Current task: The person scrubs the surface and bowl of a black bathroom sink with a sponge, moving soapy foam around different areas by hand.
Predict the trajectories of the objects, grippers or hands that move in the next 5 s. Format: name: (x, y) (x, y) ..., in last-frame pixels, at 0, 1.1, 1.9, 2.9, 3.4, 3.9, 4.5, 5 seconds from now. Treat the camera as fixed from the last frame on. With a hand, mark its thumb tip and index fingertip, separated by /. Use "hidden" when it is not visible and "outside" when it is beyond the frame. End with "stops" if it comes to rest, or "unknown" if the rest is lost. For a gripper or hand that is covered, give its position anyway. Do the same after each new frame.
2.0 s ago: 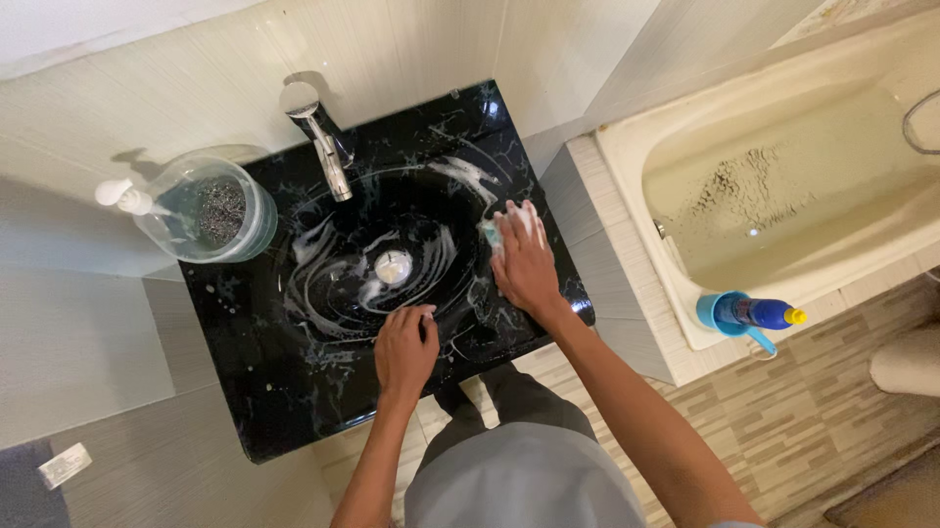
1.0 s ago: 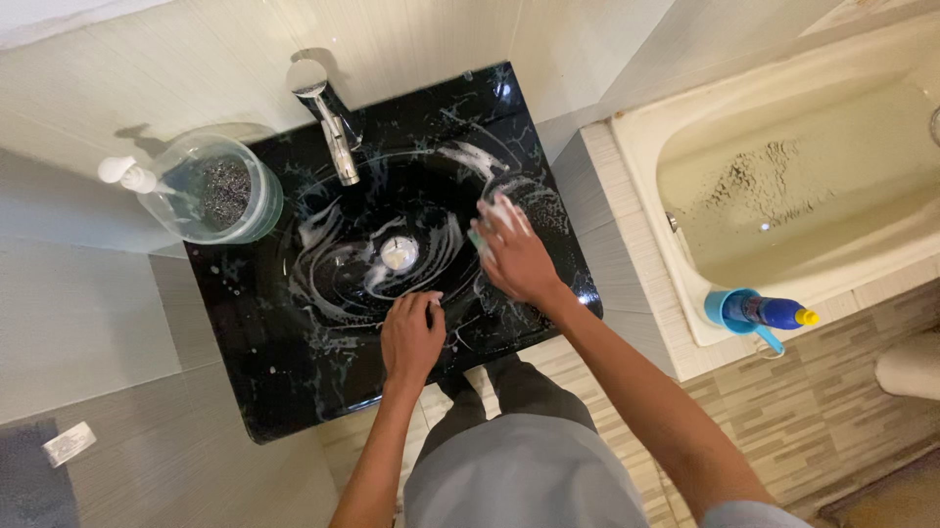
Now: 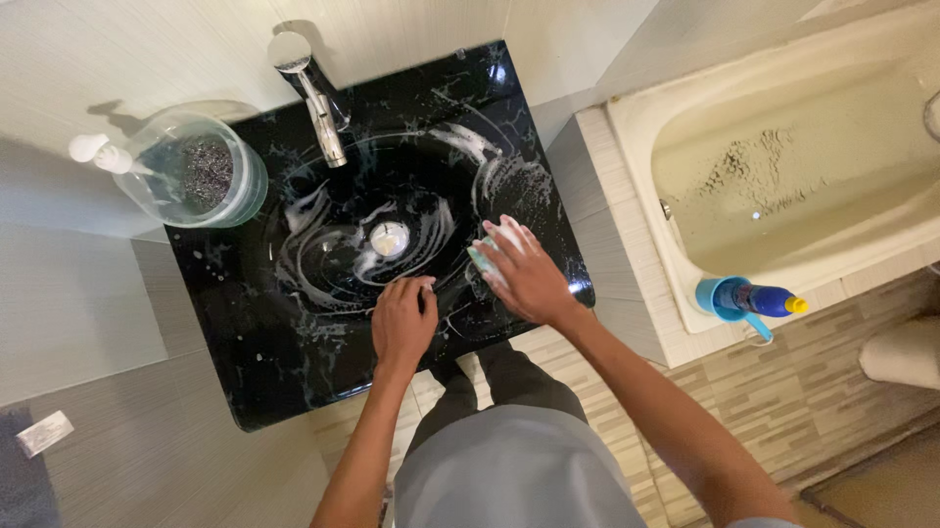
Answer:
soapy green and yellow sponge: (492, 252) (510, 246) (502, 265) (491, 251) (485, 250) (492, 247) (485, 233) (476, 284)
left hand: (427, 286)/(427, 280) (429, 288)/(428, 281) (430, 291)/(429, 283) (451, 286)/(440, 274) (443, 281)/(430, 272) (416, 288)/(408, 285) stops
right hand: (486, 275)/(478, 241) (499, 254)/(503, 223) (489, 282)/(493, 246) (491, 274)/(471, 246) (489, 273)/(468, 247) (489, 268)/(473, 241) (476, 248)/(468, 230) (480, 296)/(457, 279)

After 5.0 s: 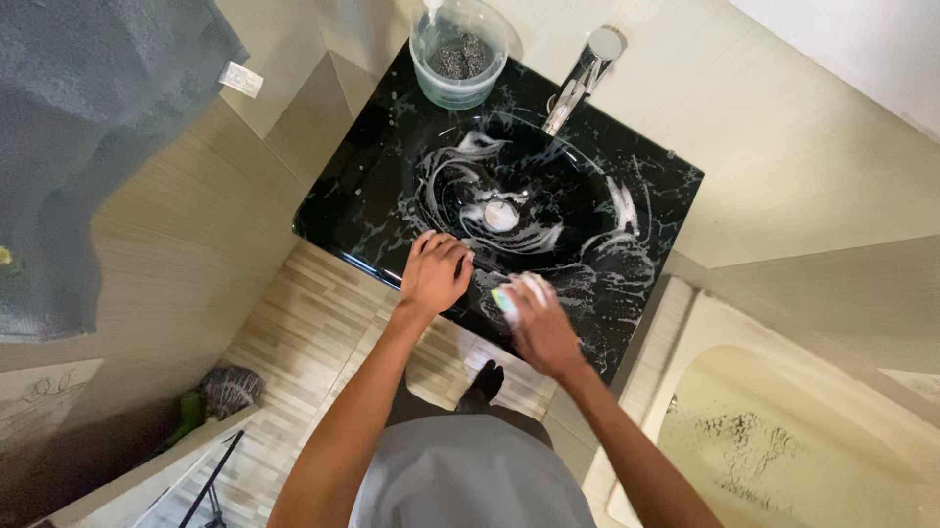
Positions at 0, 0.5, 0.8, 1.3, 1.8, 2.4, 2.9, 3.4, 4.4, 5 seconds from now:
soapy green and yellow sponge: (515, 301) (494, 282) (516, 294) (497, 284) (520, 298) (522, 301) (517, 288) (451, 262) (476, 276) (504, 326)
left hand: (468, 258)/(465, 253) (467, 256)/(463, 252) (468, 253)/(463, 250) (470, 255)/(467, 252) (470, 256)/(468, 253) (470, 260)/(468, 254) (523, 303)/(530, 270) (463, 271)/(463, 241) (486, 283)/(484, 250) (511, 334)/(520, 304)
right hand: (510, 312)/(505, 284) (482, 295)/(488, 265) (511, 313)/(507, 283) (484, 304)/(492, 270) (507, 327)/(515, 287) (508, 327)/(544, 277) (533, 310)/(540, 275) (547, 288)/(562, 257) (562, 265)/(575, 233) (561, 269)/(572, 239)

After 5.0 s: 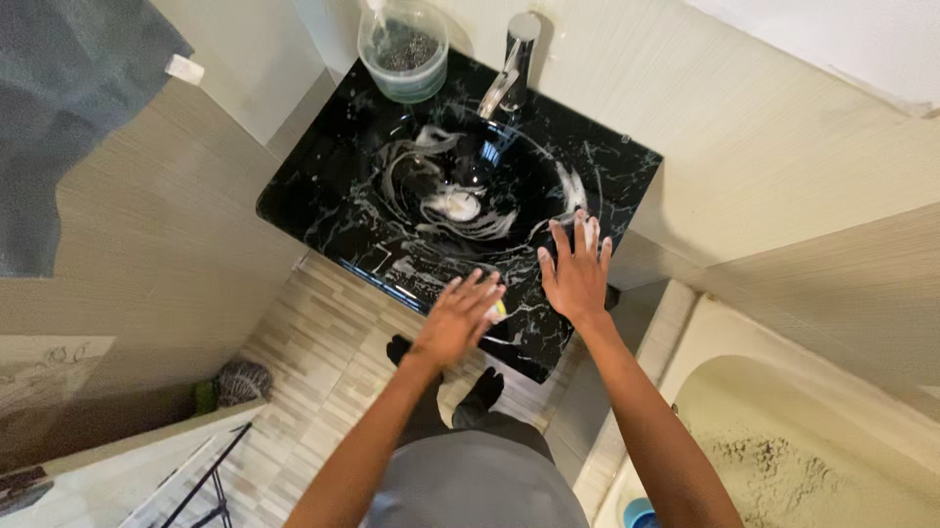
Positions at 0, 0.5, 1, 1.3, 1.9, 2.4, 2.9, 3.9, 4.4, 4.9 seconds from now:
soapy green and yellow sponge: (486, 307) (486, 283) (484, 305) (505, 288) (491, 291) (533, 319) (525, 279) (500, 295) (541, 288) (535, 280)
left hand: (493, 316)/(503, 285) (493, 290)/(492, 258) (491, 320)/(504, 289) (514, 299)/(515, 268) (495, 309)/(505, 290) (532, 340)/(546, 322) (527, 299)/(537, 278) (496, 315)/(511, 290) (540, 304)/(548, 292) (531, 294)/(541, 283)
right hand: (544, 250)/(555, 221) (545, 251)/(558, 223) (548, 253)/(558, 226) (547, 253)/(558, 225) (548, 260)/(554, 229) (555, 264)/(554, 233) (560, 265)/(561, 235) (559, 259)/(565, 228) stops

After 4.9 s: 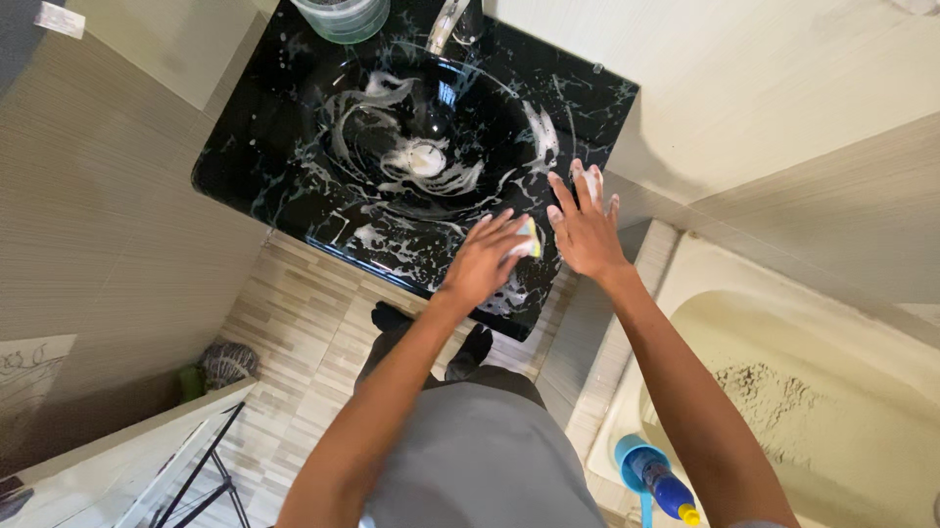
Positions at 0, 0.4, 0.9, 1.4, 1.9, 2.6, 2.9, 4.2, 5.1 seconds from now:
soapy green and yellow sponge: (521, 239) (531, 273) (524, 245) (541, 252) (534, 259) (515, 259) (538, 245) (526, 281) (507, 282)
left hand: (519, 254)/(529, 241) (527, 289)/(540, 275) (526, 262)/(532, 249) (541, 268)/(550, 256) (536, 276)/(544, 262) (516, 274)/(527, 260) (538, 261)/(546, 246) (529, 296)/(538, 284) (504, 301)/(518, 285)

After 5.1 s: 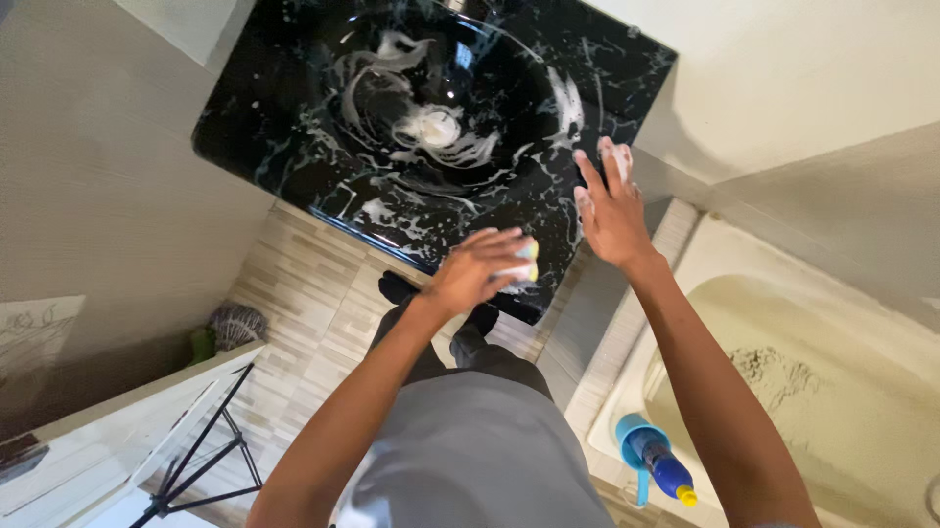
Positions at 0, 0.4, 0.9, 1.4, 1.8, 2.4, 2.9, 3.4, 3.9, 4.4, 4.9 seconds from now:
soapy green and yellow sponge: (519, 260) (560, 241) (526, 251) (548, 218) (531, 285) (541, 275) (539, 274) (544, 284) (535, 288) (528, 289) (549, 283)
left hand: (514, 279)/(530, 263) (559, 261)/(572, 245) (527, 268)/(540, 253) (548, 234)/(560, 218) (524, 302)/(538, 291) (525, 268)/(543, 248) (511, 250)/(525, 241) (512, 257)/(525, 245) (509, 260)/(523, 249) (507, 256)/(523, 245) (507, 251)/(525, 241)
right hand: (580, 192)/(580, 155) (580, 194)/(578, 158) (581, 221)/(578, 187) (518, 299)/(573, 230) (521, 318)/(582, 248) (546, 307)/(554, 280) (511, 286)/(532, 258) (518, 285)/(550, 268) (508, 291)/(542, 273) (505, 285)/(537, 272) (524, 280)/(558, 267)

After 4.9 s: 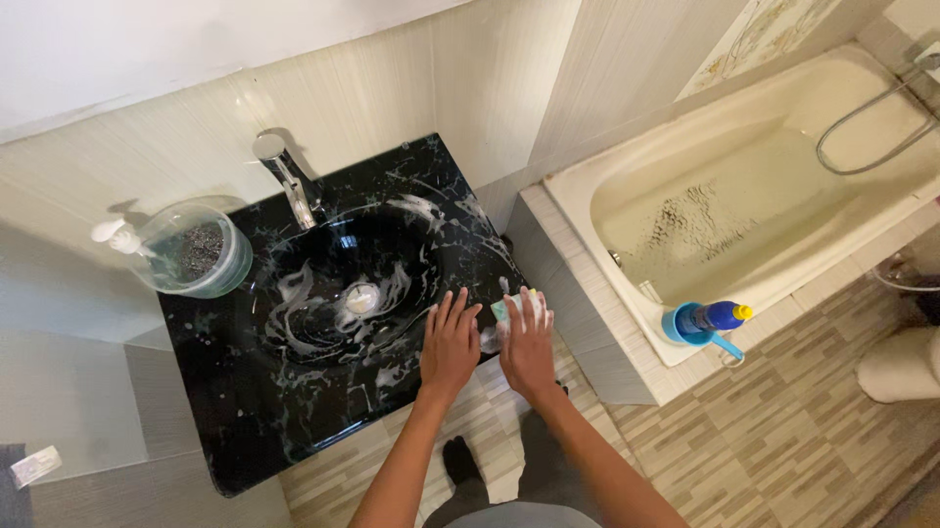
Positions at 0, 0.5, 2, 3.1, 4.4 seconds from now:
soapy green and yellow sponge: (517, 311) (514, 323) (502, 278) (491, 246) (431, 190)
left hand: (474, 325)/(476, 306) (479, 329)/(477, 309) (491, 318)/(483, 300) (488, 300)/(474, 285) (463, 310)/(448, 295)
right hand: (503, 327)/(509, 296) (501, 337)/(505, 310) (498, 295)/(496, 263) (493, 270)/(475, 243) (423, 216)/(417, 182)

